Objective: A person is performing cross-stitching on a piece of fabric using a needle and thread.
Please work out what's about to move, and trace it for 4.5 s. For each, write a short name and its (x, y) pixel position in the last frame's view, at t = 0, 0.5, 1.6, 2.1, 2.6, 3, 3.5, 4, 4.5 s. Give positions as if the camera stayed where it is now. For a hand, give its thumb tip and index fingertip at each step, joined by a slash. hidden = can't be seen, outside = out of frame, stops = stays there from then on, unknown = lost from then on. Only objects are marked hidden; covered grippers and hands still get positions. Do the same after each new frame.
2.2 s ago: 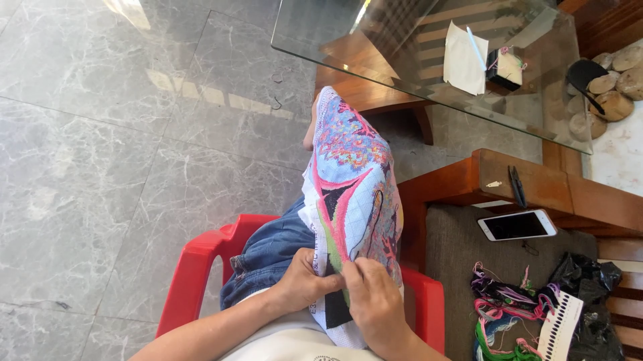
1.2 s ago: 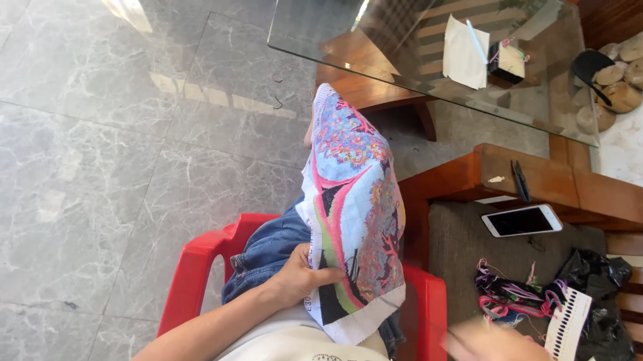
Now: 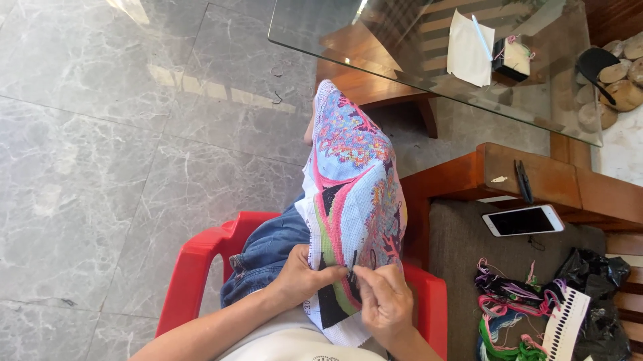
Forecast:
needle with black thread: (352, 270) (352, 268) (351, 267) (351, 266) (352, 262) (352, 261) (349, 260) (347, 252) (348, 255)
left hand: (347, 270)/(344, 270) (348, 272)/(343, 272) (348, 273)/(339, 275) (348, 273)/(332, 280) (343, 260)/(352, 269) (344, 260)/(355, 263) (344, 261)/(354, 261) (348, 274)/(342, 275) (347, 276)/(352, 268)
right hand: (363, 277)/(357, 268) (360, 275)/(356, 266) (362, 274)/(355, 265) (363, 270)/(356, 265) (361, 266)/(357, 265) (359, 266)/(356, 265) (355, 267)/(353, 265) (352, 259)/(345, 255) (534, 82)/(530, 88)

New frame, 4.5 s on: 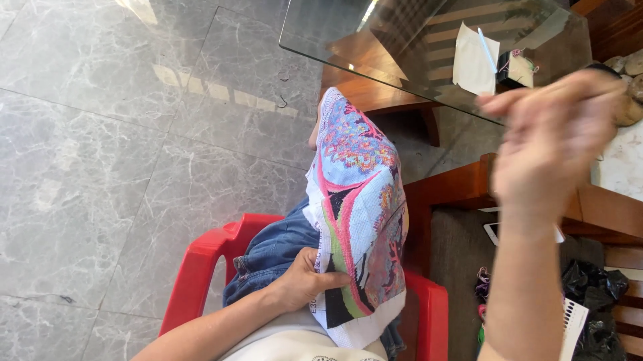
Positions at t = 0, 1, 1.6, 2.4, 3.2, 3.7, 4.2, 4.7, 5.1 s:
colorful cross-stitch fabric: (357, 210) (358, 208) (360, 208) (360, 208) (360, 208) (359, 208) (359, 210) (360, 212) (318, 218)
needle with black thread: (352, 258) (354, 263) (357, 263) (354, 267) (357, 268) (358, 270) (376, 323) (430, 301) (511, 268)
left hand: (350, 280)/(356, 272) (349, 269)/(353, 269) (350, 271)/(354, 270) (350, 269)/(357, 268) (354, 280)/(358, 269) (354, 282)/(357, 273) (354, 279)/(359, 269) (352, 275)/(359, 264) (306, 262)/(310, 254)
right hand: (544, 97)/(540, 102) (365, 273)/(359, 260) (368, 272)/(358, 264) (364, 270)/(360, 268) (362, 272)/(361, 270) (359, 281)/(362, 267) (365, 299)/(365, 301) (424, 331)/(424, 335) (575, 277)/(588, 281)

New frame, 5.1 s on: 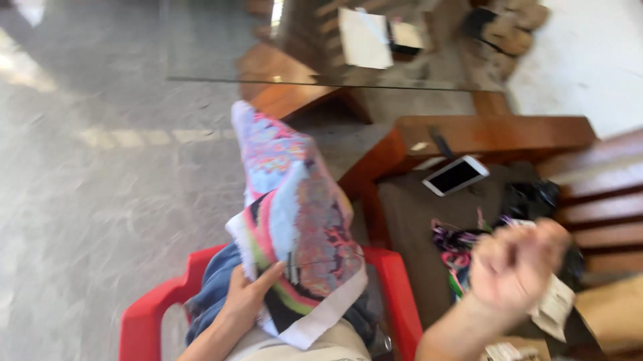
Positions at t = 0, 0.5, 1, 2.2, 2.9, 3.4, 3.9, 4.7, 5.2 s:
colorful cross-stitch fabric: (293, 221) (262, 222) (302, 207) (325, 206) stops
needle with black thread: (477, 246) (491, 193) (362, 248) (326, 269) (324, 266) (320, 266) (320, 267) (324, 268) (320, 261)
left hand: (285, 265)/(289, 258) (246, 267)/(246, 252) (299, 262)/(299, 248) (324, 276)/(320, 278) (321, 267)/(308, 281) (317, 265)/(321, 261) (318, 268)/(321, 258) (320, 266)/(323, 269) (327, 279)/(325, 276)
right hand: (534, 247)/(546, 249) (529, 184)/(528, 183) (561, 280)/(535, 301) (334, 273)/(329, 265) (333, 270)/(330, 266) (329, 272)/(327, 267) (329, 273)/(327, 268) (329, 270)/(331, 275) (326, 265)/(325, 265)

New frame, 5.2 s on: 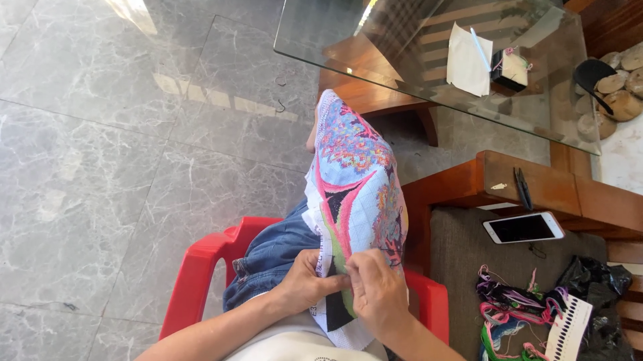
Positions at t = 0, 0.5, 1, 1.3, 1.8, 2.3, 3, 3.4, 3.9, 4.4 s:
needle with black thread: (349, 261) (360, 261) (371, 262) (378, 262) (352, 263) (352, 264) (350, 263) (351, 265) hidden hidden
left hand: (354, 279)/(352, 276) (350, 276)/(354, 270) (348, 275)/(352, 263) (346, 270)/(353, 262) (345, 267)/(352, 262) (346, 269)/(352, 266) (346, 264)/(354, 263) (353, 278)/(340, 284) (352, 277)/(359, 265) (352, 277)/(359, 264)
right hand: (354, 265)/(353, 265) (505, 141)/(496, 151) (582, 165)/(581, 162) (391, 260)/(387, 258) (366, 272)/(358, 260) (365, 272)/(357, 263) (359, 269)/(353, 261) (349, 275)/(349, 268) unknown

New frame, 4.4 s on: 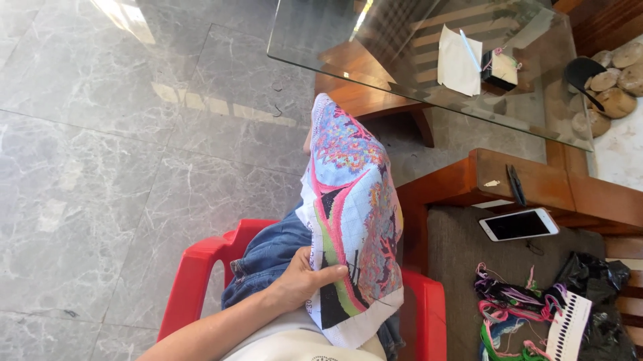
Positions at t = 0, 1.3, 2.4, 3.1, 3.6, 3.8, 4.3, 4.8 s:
left hand: (346, 273)/(353, 260) (344, 274)/(345, 267) (338, 262)/(344, 259) (345, 275)/(347, 266) (345, 276)/(350, 264) (347, 275)/(352, 264) (347, 275)/(350, 264) (340, 261)/(344, 262)
right hand: (490, 356)/(479, 348) (357, 270)/(352, 261) (349, 267)/(347, 263) (353, 267)/(354, 265) (356, 271)/(353, 270) (359, 273)/(356, 266) stops

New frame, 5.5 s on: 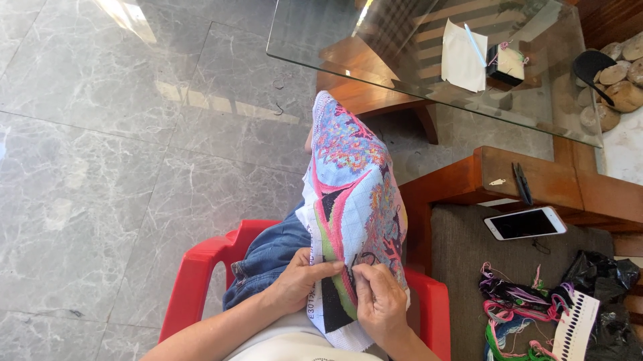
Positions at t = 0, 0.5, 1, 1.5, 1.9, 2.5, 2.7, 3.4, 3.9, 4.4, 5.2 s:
needle with black thread: (352, 268) (351, 268) (349, 267) (349, 268) (354, 265) (355, 239) (361, 243) (377, 257) (350, 262) stops
left hand: (343, 265)/(349, 263) (343, 267)/(351, 260) (342, 268)/(347, 263) (342, 267)/(345, 262) (350, 280)/(352, 268) (348, 278)/(353, 270) (346, 278)/(348, 270) (343, 267)/(351, 260) stops
right hand: (358, 274)/(356, 269) (357, 273)/(357, 268) (357, 273)/(355, 269) (356, 274)/(353, 269) (359, 273)/(361, 259) (364, 209)/(362, 216) (494, 89)/(474, 104) (384, 261)/(381, 256) (358, 272)/(355, 260) stops

